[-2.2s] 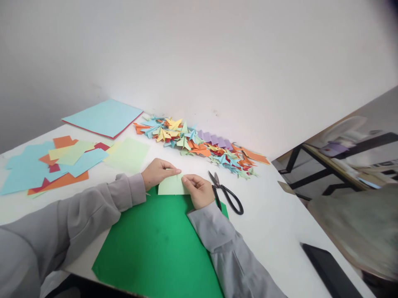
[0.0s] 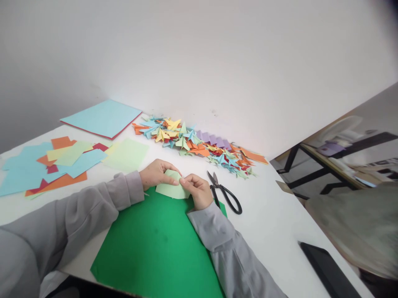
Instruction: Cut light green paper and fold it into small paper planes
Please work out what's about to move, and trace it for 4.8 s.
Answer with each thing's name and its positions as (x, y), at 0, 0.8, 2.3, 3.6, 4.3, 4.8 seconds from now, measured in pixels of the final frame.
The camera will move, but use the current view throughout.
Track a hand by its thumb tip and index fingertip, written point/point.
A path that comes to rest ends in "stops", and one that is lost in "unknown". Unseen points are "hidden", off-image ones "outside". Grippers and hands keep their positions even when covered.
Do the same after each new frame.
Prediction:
left hand: (181, 185)/(181, 176) (180, 175)/(179, 175) (181, 183)/(183, 175) (183, 191)/(187, 175) (183, 185)/(184, 171) (181, 175)/(180, 170)

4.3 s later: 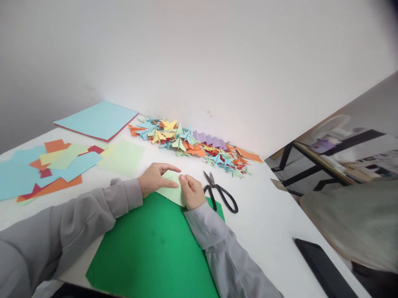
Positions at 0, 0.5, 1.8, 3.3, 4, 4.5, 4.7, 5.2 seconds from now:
left hand: (180, 187)/(181, 172) (178, 176)/(176, 172) (179, 181)/(179, 173) (181, 177)/(182, 168) (176, 163)/(181, 167) (182, 176)/(182, 180) (183, 181)/(180, 183) (180, 178)/(179, 184)
right hand: (180, 175)/(187, 189) (177, 178)/(185, 192) (173, 182)/(183, 194) (179, 177)/(180, 178) stops

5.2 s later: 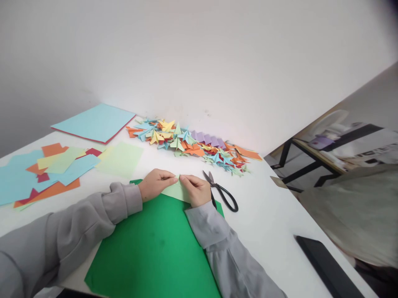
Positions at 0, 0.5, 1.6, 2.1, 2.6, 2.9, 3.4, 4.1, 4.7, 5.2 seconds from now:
left hand: (179, 179)/(178, 185) (177, 183)/(177, 188) (178, 183)/(173, 189) (179, 181)/(168, 189) (178, 181)/(168, 188) (178, 182)/(168, 189) (179, 183)/(163, 187) (179, 188)/(173, 191) (179, 179)/(169, 188) (178, 181)/(163, 185)

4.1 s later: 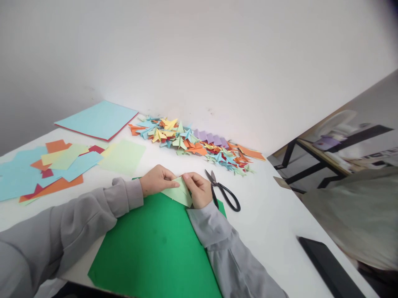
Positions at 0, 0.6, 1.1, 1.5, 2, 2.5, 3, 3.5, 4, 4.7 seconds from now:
left hand: (181, 186)/(175, 189) (182, 177)/(171, 186) (180, 179)/(165, 183) unknown
right hand: (184, 174)/(180, 180) (180, 176)/(182, 182) (180, 176)/(182, 182) (180, 176)/(181, 182) (180, 176)/(181, 182) (180, 175)/(181, 183) (180, 177)/(181, 182) (181, 176)/(183, 182) (179, 176)/(181, 182) (178, 177)/(185, 191)

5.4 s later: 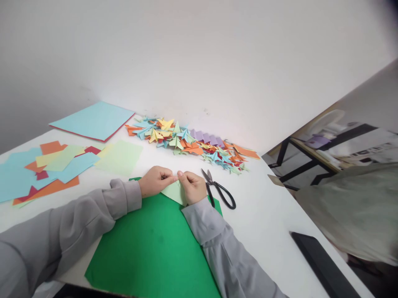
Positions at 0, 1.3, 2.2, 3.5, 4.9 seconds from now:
folded light green paper: (175, 190) (176, 187) (174, 187) (172, 201) (172, 177)
left hand: (179, 178)/(163, 183) (170, 163)/(156, 175) (176, 179)/(168, 183) (176, 193)/(173, 193) (171, 163)/(163, 178)
right hand: (179, 172)/(183, 185) (182, 170)/(187, 183) (178, 174)/(180, 183) (170, 180)/(180, 194) (178, 158)/(170, 170)

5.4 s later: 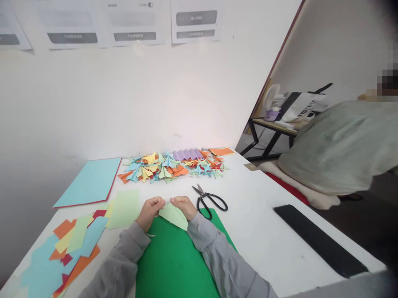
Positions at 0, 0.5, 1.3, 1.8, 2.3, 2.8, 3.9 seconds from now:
folded light green paper: (173, 214) (172, 215) (166, 218) (168, 221) (169, 215) (169, 216) (171, 210)
left hand: (165, 199)/(159, 208) (165, 206)/(155, 208) (170, 206)/(165, 210) (174, 211)/(168, 214) (170, 203)/(164, 212) (170, 205)/(169, 209) (167, 200)/(169, 207)
right hand: (171, 198)/(175, 209) (170, 200)/(177, 210) (166, 212)/(173, 215) (166, 216)/(173, 219) (167, 209)/(170, 211) (168, 206)/(171, 211) (170, 204)/(171, 206)

